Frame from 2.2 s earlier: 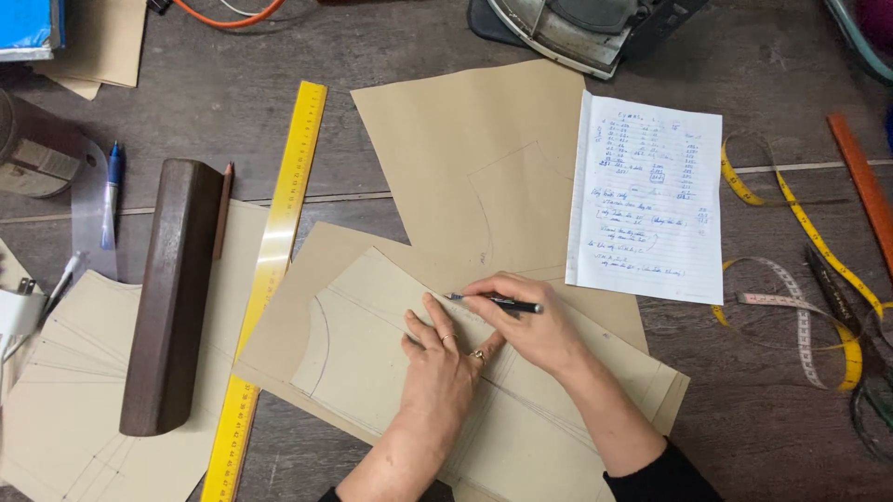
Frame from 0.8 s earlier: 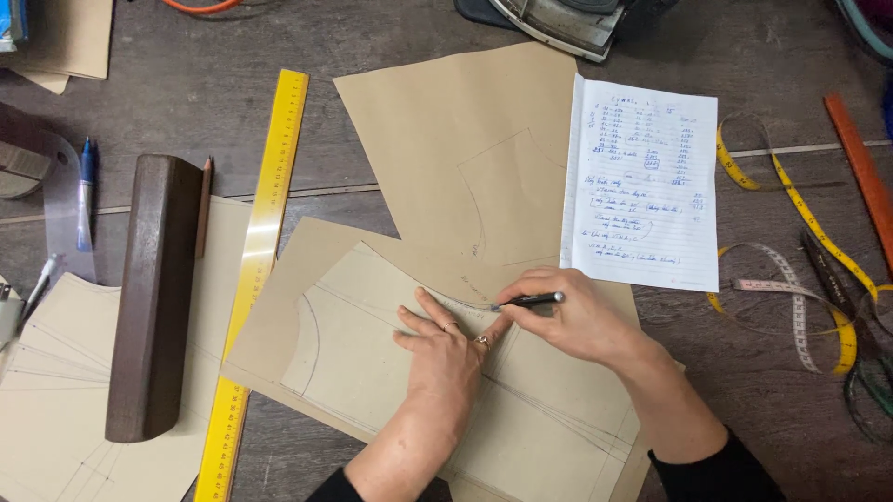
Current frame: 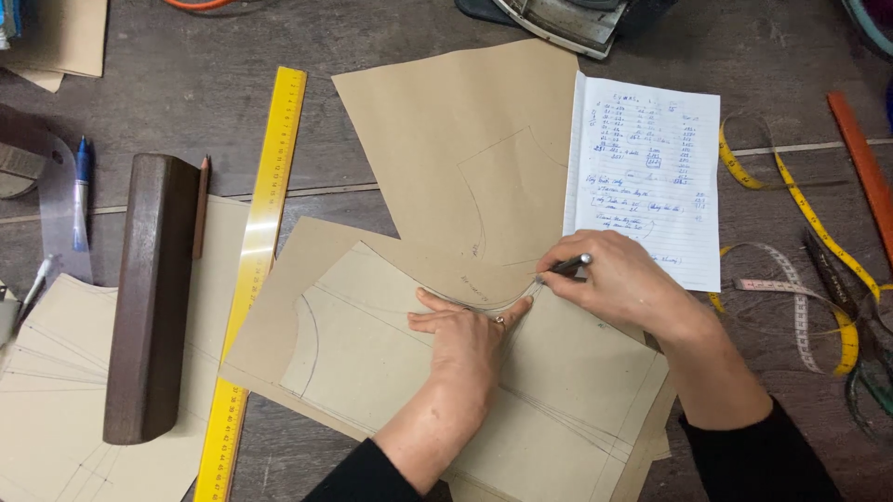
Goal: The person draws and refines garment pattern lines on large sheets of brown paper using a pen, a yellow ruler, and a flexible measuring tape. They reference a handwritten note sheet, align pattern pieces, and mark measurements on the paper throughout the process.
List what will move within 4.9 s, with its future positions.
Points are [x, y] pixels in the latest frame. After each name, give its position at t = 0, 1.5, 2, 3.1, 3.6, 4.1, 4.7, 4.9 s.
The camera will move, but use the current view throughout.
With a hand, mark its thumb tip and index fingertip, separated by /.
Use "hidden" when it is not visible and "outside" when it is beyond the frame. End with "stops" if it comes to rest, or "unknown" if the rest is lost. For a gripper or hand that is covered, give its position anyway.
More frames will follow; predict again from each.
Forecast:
black pen: [565, 266] [468, 280] [419, 249] [669, 376] [638, 356] [639, 355] [678, 360] [704, 363]
cream bodice pattern template: [474, 378] [474, 378] [474, 378] hidden [32, 336] stops
brown paper sheet with drawn pattern: [278, 312] [278, 312] [278, 312] [278, 312] [278, 312] [278, 312] [460, 371] [474, 335]
left hand: [487, 328]/[528, 304] [470, 333]/[455, 294] [482, 330]/[471, 306] unknown
right hand: [548, 276]/[539, 274] [459, 283]/[491, 297] [399, 258]/[394, 259] [656, 363]/[640, 344] [600, 359]/[621, 329] [598, 358]/[619, 330] [643, 356]/[640, 353] [664, 354]/[671, 351]

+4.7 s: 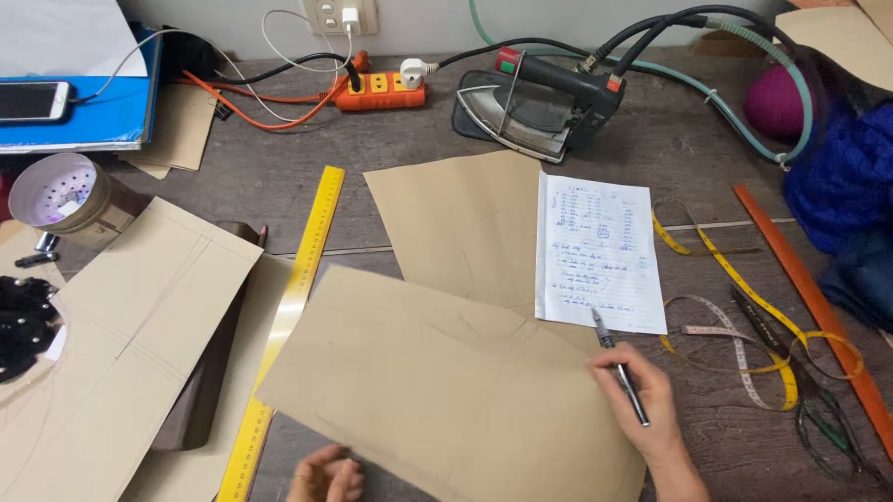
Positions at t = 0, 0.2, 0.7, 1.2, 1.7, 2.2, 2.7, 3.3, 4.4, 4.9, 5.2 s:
black pen: [621, 370] [637, 367] [536, 411] [459, 417] [440, 401] [441, 387] [438, 391] stops
brown paper sheet with drawn pattern: [453, 390] [464, 358] [348, 354] [335, 361] [337, 346] [329, 334] [333, 336] stops
left hand: [349, 465]/[336, 451] [382, 451]/[388, 443] [307, 419]/[284, 397] [273, 393]/[257, 400] [285, 363]/[256, 338] [282, 347]/[255, 324] [285, 351]/[258, 330] [284, 352]/[259, 329] [285, 352]/[259, 332] [283, 353]/[256, 332] [285, 347]/[261, 323]
right hand: [595, 369]/[593, 365] [609, 363]/[612, 360] [507, 407]/[509, 401] [447, 417]/[439, 410] [430, 394]/[421, 389] [430, 384]/[422, 375] stops

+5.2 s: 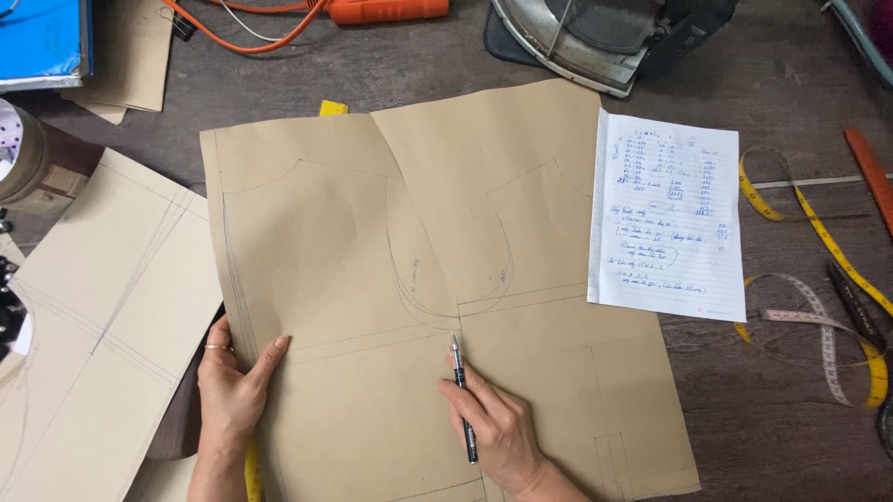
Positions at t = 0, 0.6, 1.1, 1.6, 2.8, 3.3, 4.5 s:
black pen: [463, 400] [465, 401] [465, 400] [468, 393] [463, 394] [459, 402] [480, 291]
left hand: [281, 339]/[251, 309] [282, 329]/[256, 295] [282, 328]/[255, 294] [283, 328]/[256, 294] [291, 367]/[284, 334] [422, 379]/[440, 342] [437, 375]/[441, 352]
right hand: [465, 388]/[445, 385] [467, 392]/[445, 389] [466, 390]/[446, 387] [455, 382]/[447, 375] [459, 384]/[445, 382] [452, 396]/[441, 390] [463, 298]/[440, 291]

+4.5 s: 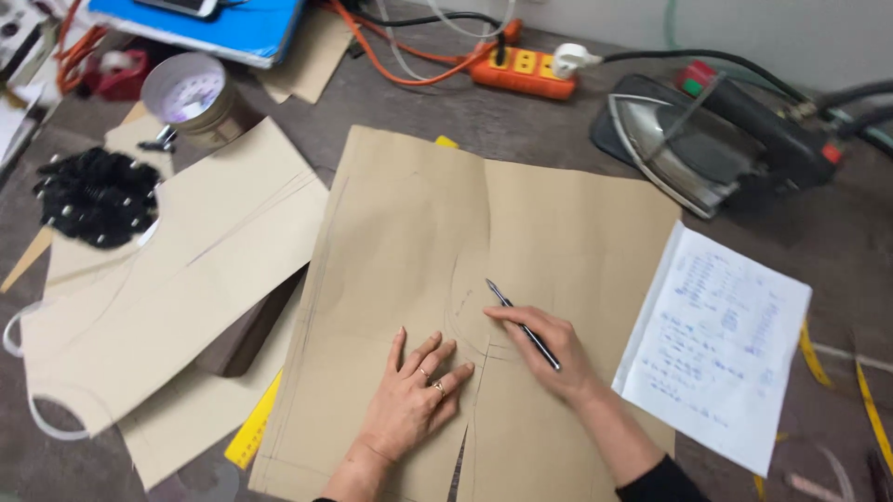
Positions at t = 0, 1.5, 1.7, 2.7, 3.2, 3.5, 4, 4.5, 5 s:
black pen: [525, 326] [506, 326] [507, 327] [499, 325] stops
brown paper sheet with drawn pattern: [391, 321] [391, 321] [391, 321] [385, 347] [388, 352] [389, 354] [390, 356] [392, 361] [401, 348]
left hand: [457, 387]/[469, 368] [478, 396]/[444, 359] [464, 395]/[425, 368] [358, 484]/[290, 501] [362, 487]/[297, 500] [361, 485]/[295, 501] [361, 484]/[295, 498] [360, 484]/[296, 494] [340, 493]/outside
right hand: [508, 327]/[490, 314] [494, 347]/[479, 331] [493, 346]/[479, 332] [486, 356]/[473, 333] stops

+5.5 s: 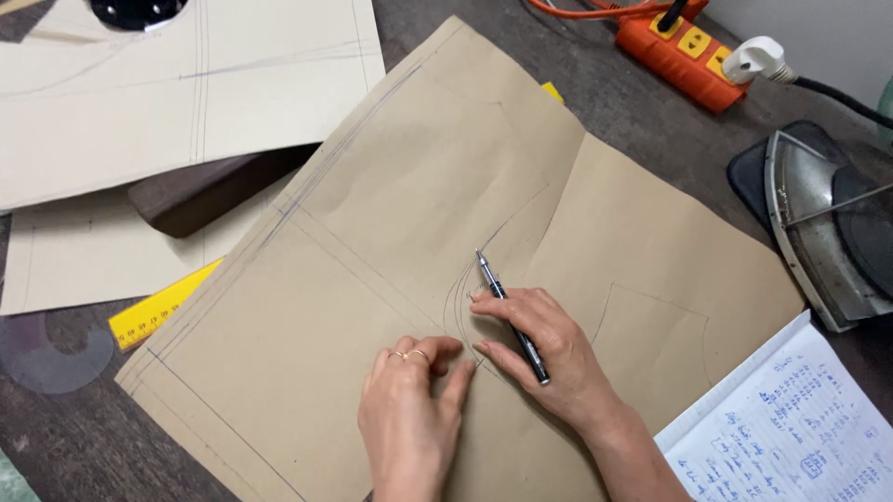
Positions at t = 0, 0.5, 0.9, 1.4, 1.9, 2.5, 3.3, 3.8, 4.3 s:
black pen: [512, 318] [575, 296] [544, 313] [546, 319] [547, 321] [546, 321] [542, 317] [534, 307] [537, 298]
left hand: [470, 364]/[458, 353] [465, 361]/[445, 322] stops
right hand: [481, 344]/[475, 312] [561, 285]/[523, 291] [526, 315]/[517, 312] [533, 323]/[523, 328] [534, 326]/[523, 331] [530, 325]/[521, 329] [526, 321]/[517, 322] [520, 312]/[509, 305] [524, 303]/[506, 291]

